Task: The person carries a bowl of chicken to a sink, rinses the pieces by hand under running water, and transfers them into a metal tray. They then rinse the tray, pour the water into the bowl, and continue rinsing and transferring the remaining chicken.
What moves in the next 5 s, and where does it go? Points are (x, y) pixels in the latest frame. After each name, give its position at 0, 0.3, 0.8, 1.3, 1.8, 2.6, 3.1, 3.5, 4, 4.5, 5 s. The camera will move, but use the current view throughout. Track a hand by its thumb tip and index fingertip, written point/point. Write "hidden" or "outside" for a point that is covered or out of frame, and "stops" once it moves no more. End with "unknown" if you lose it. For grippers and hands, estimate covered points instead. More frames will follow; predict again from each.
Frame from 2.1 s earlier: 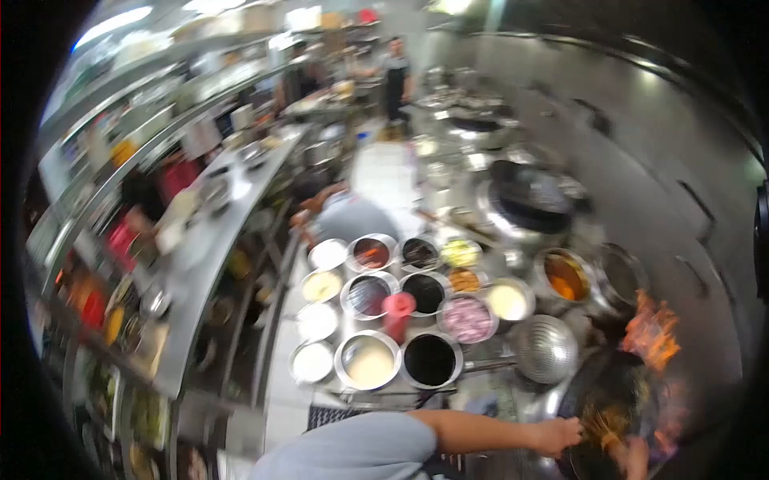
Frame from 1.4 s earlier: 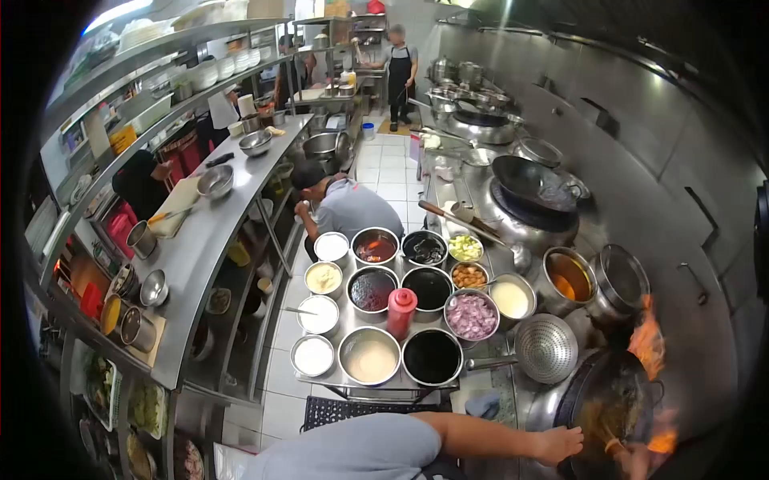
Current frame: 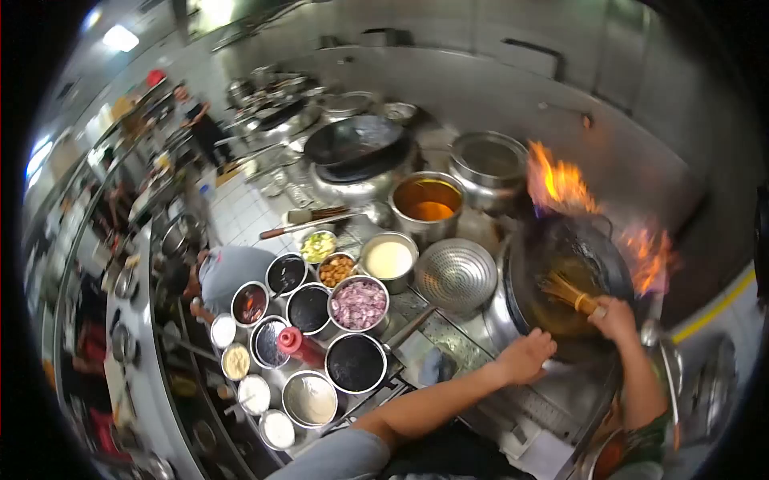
large black wok: (570, 286) (579, 291) (580, 288) (580, 286) (585, 287) (595, 295) (591, 299) (600, 287) (598, 231) (579, 284) (565, 334)
bamboo wok brush: (574, 298) (565, 277) (589, 300) (616, 302) (599, 291) (641, 327) (662, 302) (668, 367) (591, 404) (574, 413) hidden
left hand: (541, 374)/(551, 346) (545, 369)/(550, 350) (545, 367)/(552, 350) (546, 366)/(553, 348) (544, 367)/(553, 349) (554, 369)/(554, 354) (559, 368)/(550, 360) (566, 341)/(552, 331) (569, 229)/(544, 232) (573, 342)/(560, 333) (573, 399)/(577, 373)
right hand: (591, 312)/(598, 297) (578, 309)/(581, 298) (611, 320)/(609, 320) (627, 318)/(625, 316) (613, 313)/(612, 310) (650, 351)/(653, 336) (666, 336)/(669, 326) (669, 414)/(678, 398) (567, 436)/(585, 431) (507, 440)/(522, 421) (482, 456)/(481, 441)

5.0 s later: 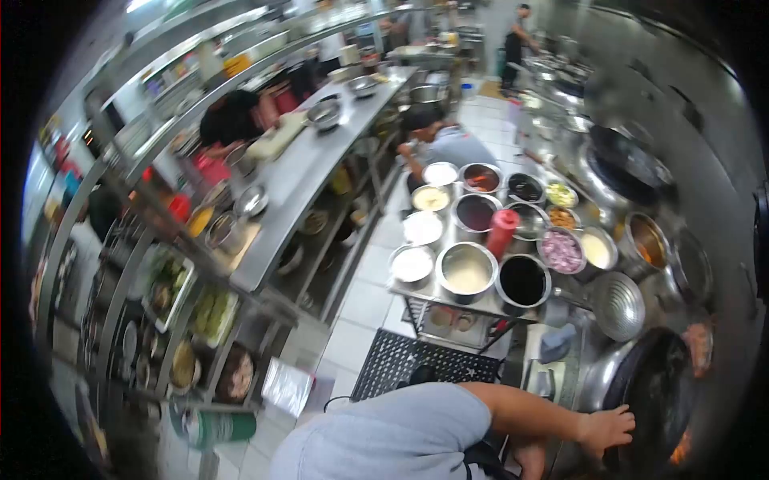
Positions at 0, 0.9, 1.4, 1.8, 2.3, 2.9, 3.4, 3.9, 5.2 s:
round steel colander bowl of chicken pieces: (237, 374) (237, 374) (237, 374) (237, 374) (237, 374) (237, 374) (237, 374) (239, 374) (262, 398)
left hand: (598, 458)/(622, 441) (258, 476)/(257, 472) outside/(254, 479) (235, 478)/(236, 477) (199, 451)/(200, 451) (194, 442)/(196, 441) (198, 429)/(201, 429) (234, 404)/(237, 406) (238, 423)/(239, 420)
right hand: (511, 432)/(520, 423) (304, 457)/(304, 443) (287, 435)/(289, 423) (262, 410)/(267, 401) (275, 418)/(284, 417) (276, 429)/(283, 430) (258, 401)/(265, 404) (246, 360)/(252, 358) (277, 409)/(283, 402)

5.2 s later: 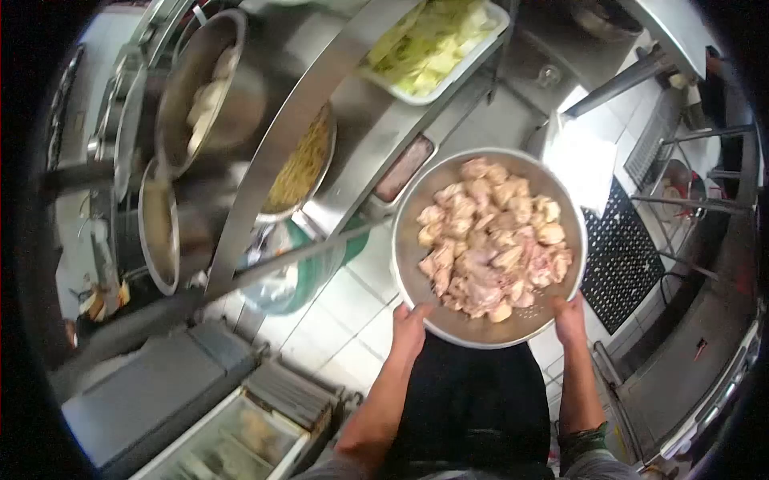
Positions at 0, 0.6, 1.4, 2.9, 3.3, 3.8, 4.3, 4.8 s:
round steel colander bowl of chicken pieces: (489, 247) (500, 296) (496, 290) (538, 289) (557, 290) (574, 293) (556, 284) (579, 309)
left hand: (428, 308)/(429, 299) (446, 389)/(442, 372) (458, 402)/(451, 387) (504, 405)/(497, 395) (502, 402)/(494, 393) (504, 395)/(490, 382) (530, 391)/(501, 380) unknown
right hand: (554, 297)/(558, 278) (591, 332)/(588, 299) (576, 316)/(573, 286) (613, 298)/(606, 266) (635, 314)/(631, 288) (654, 342)/(649, 314) unknown

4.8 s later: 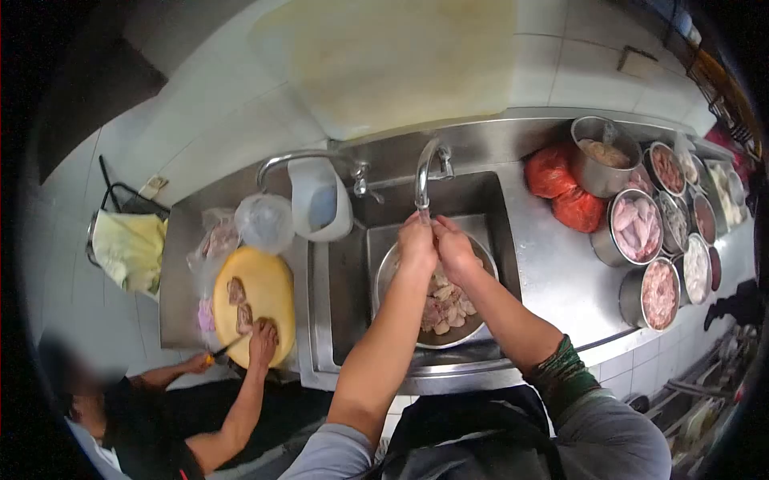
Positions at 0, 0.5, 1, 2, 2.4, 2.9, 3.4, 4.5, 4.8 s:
left hand: (422, 210)/(429, 209) (426, 220)/(436, 222) (430, 238)/(431, 234) (430, 209)/(435, 223) (428, 208)/(428, 203) (425, 261)/(418, 252) (443, 411)/(430, 379) unknown
right hand: (434, 218)/(430, 213) (428, 196)/(434, 190) (424, 175)/(430, 173) (510, 233)/(508, 227) (427, 209)/(425, 210) (493, 286)/(506, 268) outside unknown

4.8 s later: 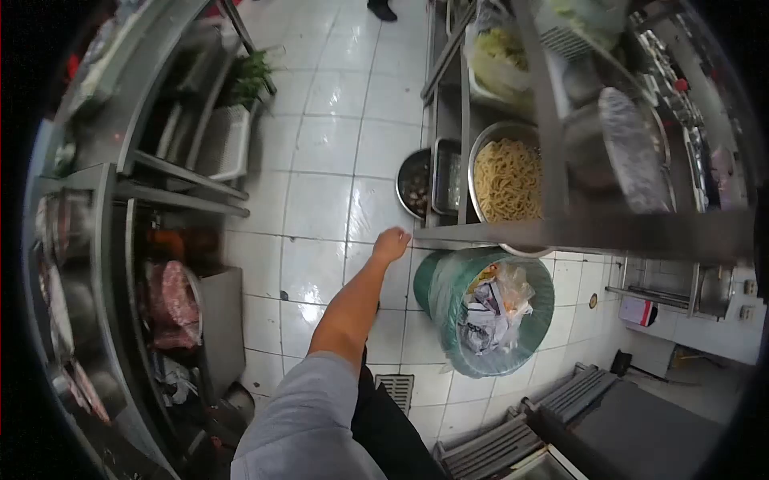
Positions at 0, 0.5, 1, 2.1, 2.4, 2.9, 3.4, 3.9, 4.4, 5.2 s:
rectangular metal tray: (448, 176) (450, 171) (378, 168) outside hidden hidden hidden hidden hidden hidden
left hand: (410, 235)/(402, 236) (435, 200)/(428, 199) (326, 206)/(325, 204) outside unknown
right hand: (542, 413)/(546, 408) (530, 379)/(536, 373) (519, 408)/(529, 398) outside outside unknown

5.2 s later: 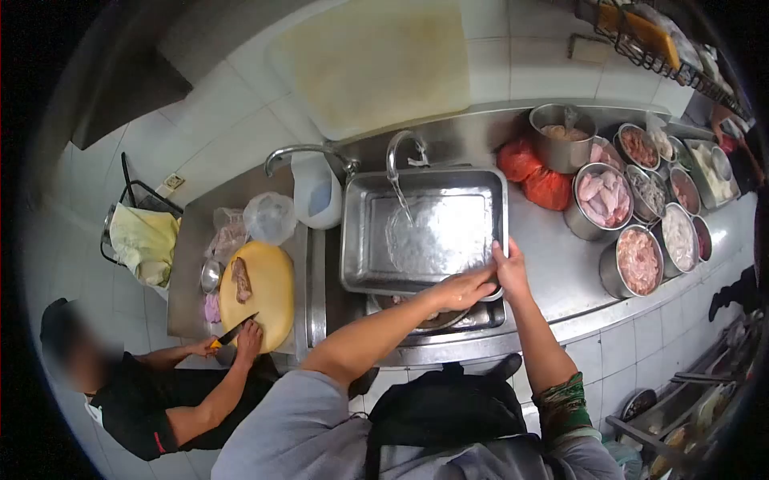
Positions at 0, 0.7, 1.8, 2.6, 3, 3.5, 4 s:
round steel colander bowl of chicken pieces: (435, 317) (435, 317) (435, 317) (435, 317) (399, 276) (373, 283) hidden
rectangular metal tray: (424, 233) (427, 255) (394, 251) (467, 225) (439, 259) (449, 328) (507, 355)
left hand: (490, 285)/(493, 265) (477, 229)/(458, 214) (450, 223)/(454, 194) (421, 268)/(420, 265) (437, 255)/(445, 249) (451, 263)/(463, 258) (459, 247)/(471, 245)
right hand: (493, 244)/(491, 237) (493, 271)/(495, 259) (469, 256)/(467, 245) (528, 240)/(535, 220) (508, 310)/(494, 285) (504, 384)/(484, 381) (549, 406)/(544, 404)

